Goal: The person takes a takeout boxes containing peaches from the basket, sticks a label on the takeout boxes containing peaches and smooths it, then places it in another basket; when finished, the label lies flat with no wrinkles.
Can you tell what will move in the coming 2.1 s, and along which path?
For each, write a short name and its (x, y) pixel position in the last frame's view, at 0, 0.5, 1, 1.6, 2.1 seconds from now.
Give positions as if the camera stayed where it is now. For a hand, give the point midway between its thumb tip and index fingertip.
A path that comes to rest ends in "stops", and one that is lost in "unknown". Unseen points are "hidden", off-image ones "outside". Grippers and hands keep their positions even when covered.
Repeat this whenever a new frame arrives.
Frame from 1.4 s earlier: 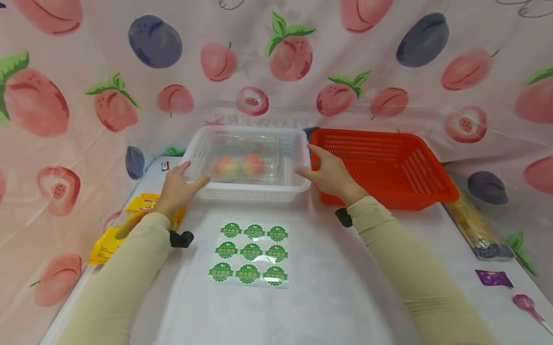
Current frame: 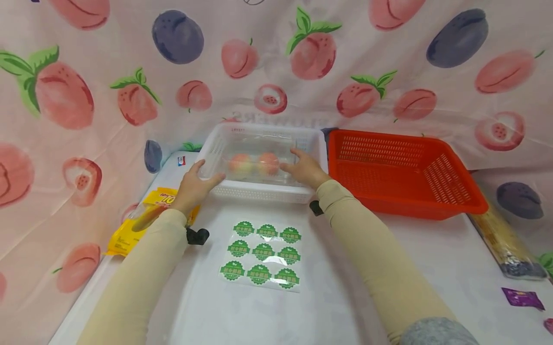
clear plastic takeout box of peaches: (259, 158) (258, 159) (258, 157) (272, 138) (295, 134)
right hand: (286, 157) (285, 155) (286, 156) (301, 142) (335, 143)

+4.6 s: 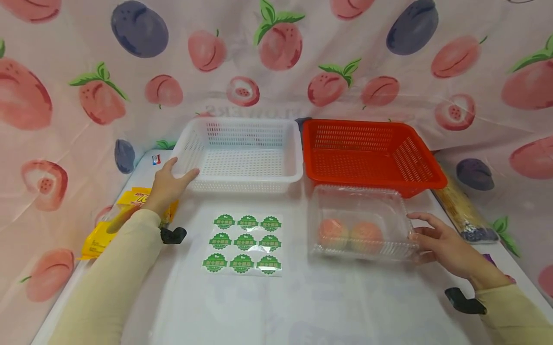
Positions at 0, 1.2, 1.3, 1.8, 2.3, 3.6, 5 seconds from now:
left hand: (189, 163) (215, 208) (217, 214) (220, 227) (223, 227) (233, 230) (227, 224)
right hand: (407, 224) (336, 216) (322, 220) (271, 245) (267, 252) (268, 251) (279, 218)

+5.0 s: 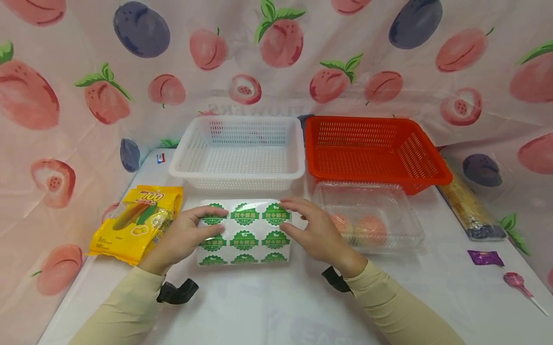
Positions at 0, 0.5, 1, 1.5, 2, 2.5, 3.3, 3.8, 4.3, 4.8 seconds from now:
round green label sticker: (276, 214) (276, 213) (344, 198) (366, 203) stops
left hand: (229, 222) (229, 220) (227, 223) (234, 224) (234, 216) (237, 219) (235, 220) (235, 221) (233, 210) (247, 212)
right hand: (280, 215) (281, 217) (348, 197) (367, 203) (367, 205) (367, 204) (365, 205) (359, 205) stops

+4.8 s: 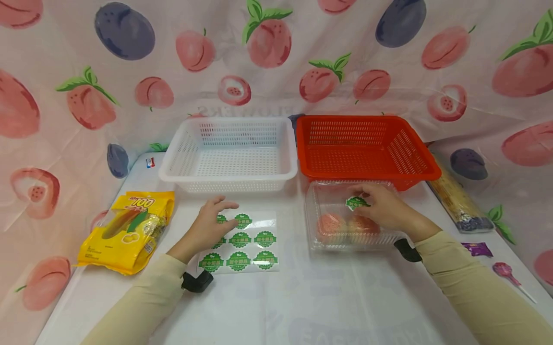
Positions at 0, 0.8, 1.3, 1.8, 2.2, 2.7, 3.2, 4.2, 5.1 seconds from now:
clear plastic takeout box of peaches: (359, 216) (359, 216) (359, 216) (360, 214) (361, 215) (360, 215) (360, 215) (361, 214) (386, 163)
round green label sticker: (356, 203) (358, 204) (359, 204) (359, 200) (358, 200) (356, 201) (354, 203) (357, 201) (386, 152)
left hand: (240, 214) (297, 215) (317, 215) (323, 212) (323, 212) (323, 213) (323, 213) (323, 210) (342, 162)
right hand: (351, 201) (358, 197) (363, 194) (362, 199) (361, 196) (357, 201) (349, 205) (401, 209) (437, 164)

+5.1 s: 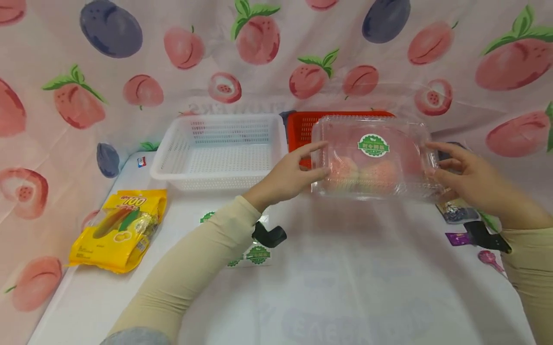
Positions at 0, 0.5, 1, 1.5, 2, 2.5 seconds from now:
clear plastic takeout box of peaches: (374, 157) (367, 125) (361, 127) (357, 141) (352, 143) (350, 145)
round green label sticker: (373, 146) (365, 115) (361, 116) (353, 131) (347, 135) (348, 136)
left hand: (330, 157) (326, 127) (313, 162) (307, 167) stops
right hand: (422, 157) (412, 120) (403, 123) (394, 133) (387, 135) (381, 143)

